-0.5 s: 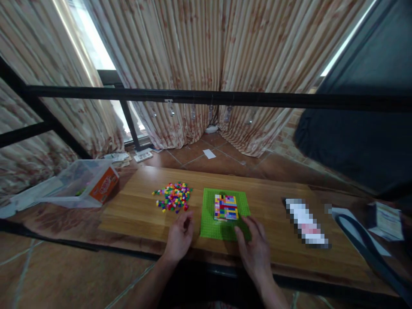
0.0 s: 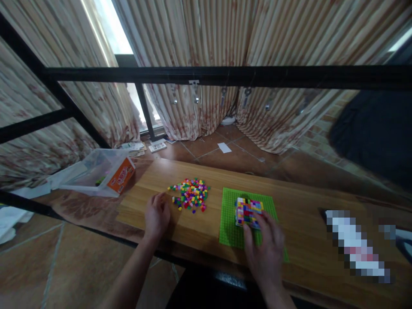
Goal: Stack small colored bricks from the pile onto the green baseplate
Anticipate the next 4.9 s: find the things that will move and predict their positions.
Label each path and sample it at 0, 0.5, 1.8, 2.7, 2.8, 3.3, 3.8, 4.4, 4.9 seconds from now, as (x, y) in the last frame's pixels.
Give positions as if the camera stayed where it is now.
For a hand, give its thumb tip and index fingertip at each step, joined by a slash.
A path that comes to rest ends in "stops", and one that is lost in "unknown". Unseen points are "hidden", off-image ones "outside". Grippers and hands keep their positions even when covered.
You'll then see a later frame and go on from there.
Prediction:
pile of small colored bricks: (191, 194) (192, 195) (197, 208) stops
small red brick: hidden hidden hidden (213, 225) (217, 225) (259, 210) (240, 196) stops
left hand: (166, 201)/(166, 194) (184, 181)/(185, 174) (170, 181)/(178, 181) (182, 217)/(184, 204) (182, 217)/(184, 204) (170, 187)/(168, 181) (174, 180)/(175, 178) stops
right hand: (245, 225)/(250, 213) (199, 184)/(203, 178) (220, 215)/(216, 207) (216, 228)/(212, 227) (219, 228)/(214, 228) (259, 214)/(254, 209) (241, 196)/(235, 195) stops

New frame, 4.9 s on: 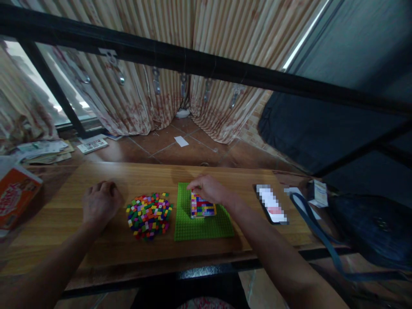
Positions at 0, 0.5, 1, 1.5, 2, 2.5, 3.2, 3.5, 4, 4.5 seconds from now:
small pinkish red brick: hidden hidden (165, 233) (165, 233) (199, 198) (195, 193) (194, 194) (194, 193) hidden hidden
right hand: (195, 190)/(187, 194) (202, 189)/(197, 184) (171, 237)/(164, 237) (169, 231)/(164, 234) (200, 200)/(198, 200) (197, 191)/(196, 193) (196, 192)/(195, 193) (196, 193)/(194, 193) (182, 219)/(177, 220) (170, 228)/(165, 233)

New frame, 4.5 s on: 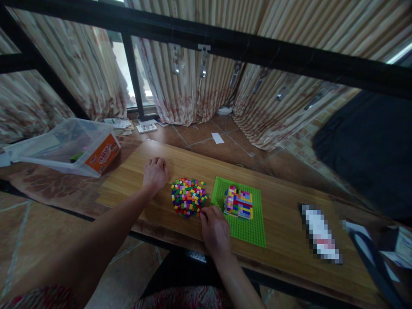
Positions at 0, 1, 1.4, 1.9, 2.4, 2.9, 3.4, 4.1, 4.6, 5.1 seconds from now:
small colored brick: (201, 212) (237, 190) (234, 189) (232, 188) hidden hidden hidden hidden hidden hidden
small colored brick: hidden hidden hidden hidden hidden hidden (206, 194) (242, 192) (238, 188) (237, 187)
right hand: (203, 212)/(198, 215) (240, 190)/(234, 190) (238, 189)/(233, 189) (236, 189)/(232, 190) (238, 189)/(237, 186) (212, 200)/(204, 198) (211, 199)/(204, 198) (245, 192)/(239, 191) (240, 189)/(236, 184) (238, 189)/(236, 185)

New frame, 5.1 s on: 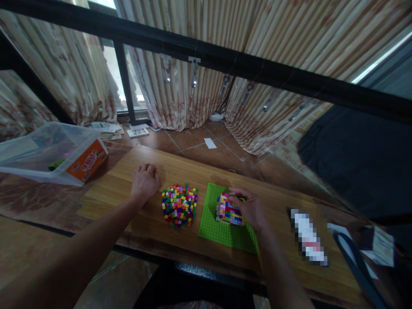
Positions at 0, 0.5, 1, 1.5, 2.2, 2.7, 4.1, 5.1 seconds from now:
small colored brick: hidden hidden hidden hidden hidden (194, 197) (224, 196) (231, 196)
right hand: (229, 195)/(228, 191) (228, 197)/(225, 192) (233, 199)/(234, 188) (198, 207)/(191, 210) (196, 205)/(192, 207) (193, 199)/(192, 197) (225, 199)/(221, 195) (233, 197)/(229, 197)

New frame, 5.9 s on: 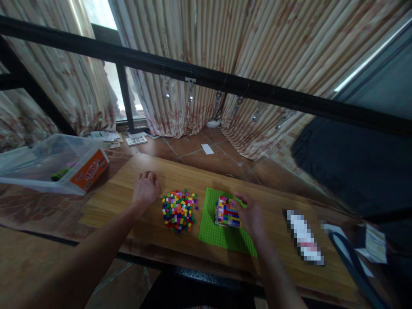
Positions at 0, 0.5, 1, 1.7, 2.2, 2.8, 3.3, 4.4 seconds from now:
small colored brick: hidden hidden hidden (189, 205) (235, 202) (234, 200) (232, 200) hidden
right hand: (233, 199)/(231, 195) (196, 194)/(193, 198) (194, 197)/(190, 200) (191, 205)/(185, 209) (235, 202)/(234, 202) (232, 201)/(231, 201) (230, 200)/(231, 201) (201, 209)/(194, 211)

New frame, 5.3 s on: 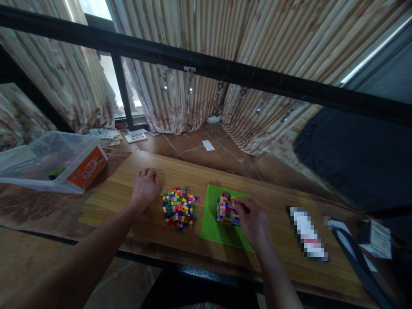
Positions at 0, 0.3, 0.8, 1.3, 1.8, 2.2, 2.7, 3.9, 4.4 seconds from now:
small colored brick: hidden hidden hidden hidden hidden hidden (195, 206) (240, 198) (237, 198)
right hand: (237, 204)/(231, 203) (240, 199)/(233, 201) (238, 199)/(232, 189) (236, 199)/(232, 191) (236, 197)/(233, 192) (197, 210)/(192, 211) (197, 209)/(193, 212) (241, 199)/(237, 199) (237, 199)/(236, 198)

